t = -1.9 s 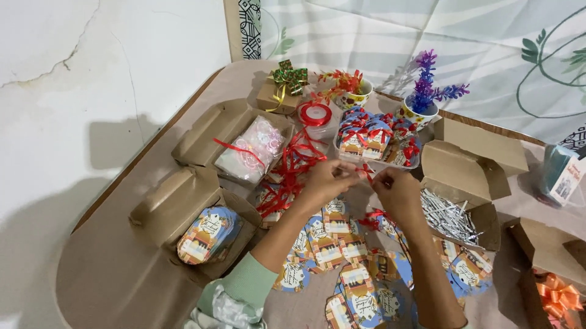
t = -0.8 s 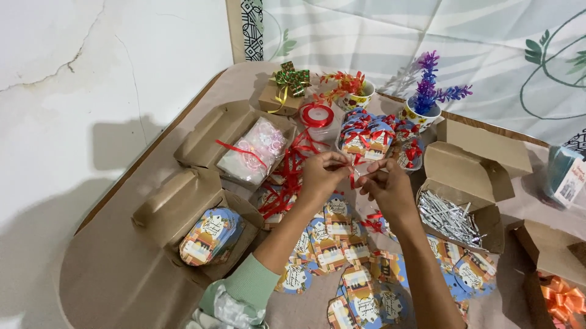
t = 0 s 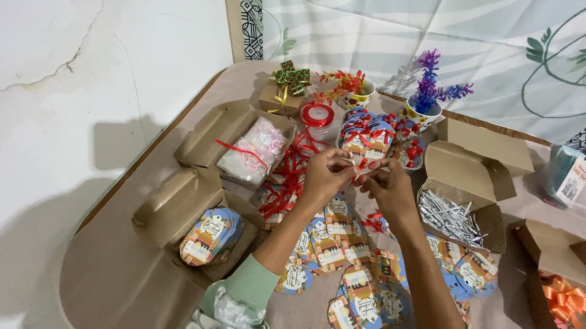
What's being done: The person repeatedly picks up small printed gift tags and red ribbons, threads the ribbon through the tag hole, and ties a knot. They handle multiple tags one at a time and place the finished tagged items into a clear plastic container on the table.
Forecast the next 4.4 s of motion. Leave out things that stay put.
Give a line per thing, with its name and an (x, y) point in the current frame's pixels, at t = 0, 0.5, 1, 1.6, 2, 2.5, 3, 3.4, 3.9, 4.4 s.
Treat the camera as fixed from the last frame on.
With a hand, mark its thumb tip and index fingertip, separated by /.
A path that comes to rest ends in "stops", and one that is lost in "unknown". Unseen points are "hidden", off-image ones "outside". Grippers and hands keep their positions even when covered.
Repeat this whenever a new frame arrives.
red ribbon bow: (360, 168) (360, 169) (367, 188) (359, 180) (357, 181) (358, 176) (356, 175) (358, 173) (362, 179) (362, 177)
silver twist tie: (354, 163) (354, 163) (356, 181) (354, 171) hidden hidden hidden hidden hidden hidden
left hand: (359, 169)/(352, 156) (357, 171)/(353, 155) (359, 188)/(360, 160) (361, 183)/(358, 168) (357, 186)/(357, 175) (357, 183)/(355, 164) (355, 179)/(352, 164) (357, 181)/(355, 166) (361, 180)/(361, 165) (359, 180)/(356, 166)
right hand: (363, 179)/(370, 167) (363, 180)/(368, 167) (370, 185)/(371, 171) (357, 183)/(358, 170) (357, 183)/(357, 178) (365, 174)/(364, 174) (360, 177)/(362, 171) (362, 174)/(360, 173) (362, 175)/(363, 174) (364, 171)/(366, 174)

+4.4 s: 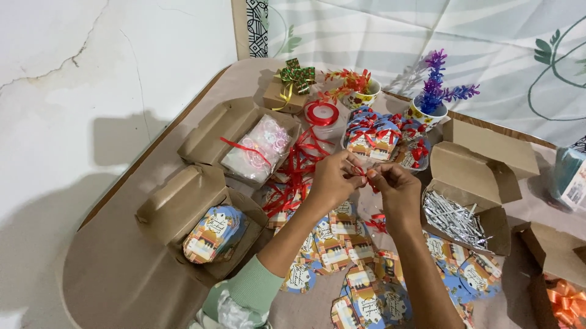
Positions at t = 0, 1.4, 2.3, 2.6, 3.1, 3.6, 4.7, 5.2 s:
red ribbon bow: (366, 177) (374, 175) (361, 188) (359, 189) (359, 190) (357, 190) (360, 185) (357, 181)
printed blue and brown gift tag: (343, 217) (343, 217) (354, 191) (360, 188) (367, 197) (366, 197) (363, 186) (361, 181)
left hand: (364, 181)/(360, 166) (365, 180)/(359, 151) (348, 176)/(346, 165) (351, 171)/(352, 163) (354, 171)/(357, 167) (354, 170)/(358, 167) (358, 172)/(363, 165) (355, 168)/(361, 163)
right hand: (369, 171)/(370, 174) (378, 167)/(374, 169) (364, 179)/(361, 179) (363, 181)/(360, 179) (357, 179)/(356, 177) (357, 180)/(356, 178) (363, 178)/(365, 173) (364, 182)/(364, 171)

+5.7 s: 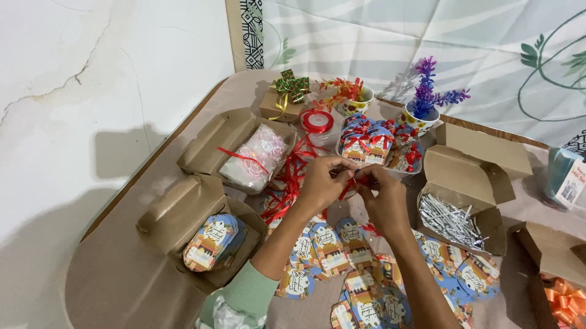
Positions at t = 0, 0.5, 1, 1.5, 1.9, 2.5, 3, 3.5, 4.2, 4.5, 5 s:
red ribbon bow: (349, 186) (352, 185) (351, 188) (351, 191) (357, 185) (353, 190) (352, 189) (355, 185) (355, 185) (355, 184) (358, 176)
printed blue and brown gift tag: (353, 187) (351, 189) (356, 195) (360, 198) (360, 198) (359, 198) (357, 199) (356, 198) (354, 199) (354, 200) (358, 196)
left hand: (350, 171)/(357, 167) (353, 172)/(358, 168) (358, 175)/(362, 165) (358, 181)/(359, 163) (357, 181)/(359, 163) (354, 181)/(355, 165) (352, 181)/(356, 167) (351, 179)/(355, 164) (352, 179)/(352, 165) (351, 179)/(352, 167) (347, 176)/(350, 163)
right hand: (357, 185)/(356, 175) (359, 181)/(358, 175) (360, 181)/(364, 167) (356, 183)/(355, 170) (353, 185)/(350, 172) (356, 182)/(352, 171) (361, 181)/(357, 174) (353, 184)/(352, 176) (352, 181)/(352, 182) (353, 182)/(353, 184) (362, 179)/(357, 172)

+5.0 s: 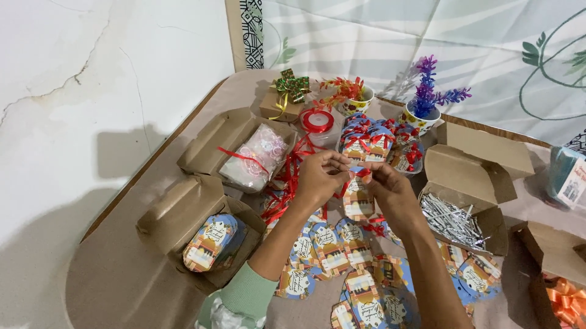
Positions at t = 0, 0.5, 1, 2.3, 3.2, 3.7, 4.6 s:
red ribbon bow: (358, 175) (359, 175) (358, 174) (353, 170) (355, 169) (349, 165) (349, 165)
left hand: (347, 175)/(349, 162) (353, 177)/(354, 160) (352, 177)/(353, 161) (349, 172)/(349, 157) (350, 172)/(345, 145) (346, 165)/(340, 142) (346, 166)/(335, 140)
right hand: (362, 179)/(357, 172) (362, 180)/(359, 182) (355, 184)/(355, 179) (359, 176)/(355, 185) (361, 177)/(355, 183) (355, 177)/(350, 183) (352, 176)/(350, 181)

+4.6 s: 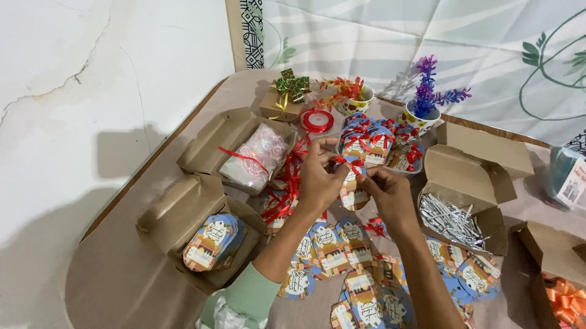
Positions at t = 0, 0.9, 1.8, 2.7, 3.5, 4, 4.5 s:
red ribbon bow: (349, 164) (357, 155) (378, 154) (412, 158) stops
printed blue and brown gift tag: (353, 186) (357, 169) (372, 166) (413, 155) (408, 159) stops
left hand: (347, 166)/(335, 140) (356, 177)/(344, 162) (350, 176)/(344, 168) (341, 179)/(342, 171) (344, 177)/(343, 173) stops
right hand: (352, 175)/(350, 181) (370, 181)/(369, 178) (381, 176)/(379, 176) (406, 160)/(405, 155) (431, 154)/(427, 152) (466, 214)/(462, 224) (471, 211)/(457, 215)

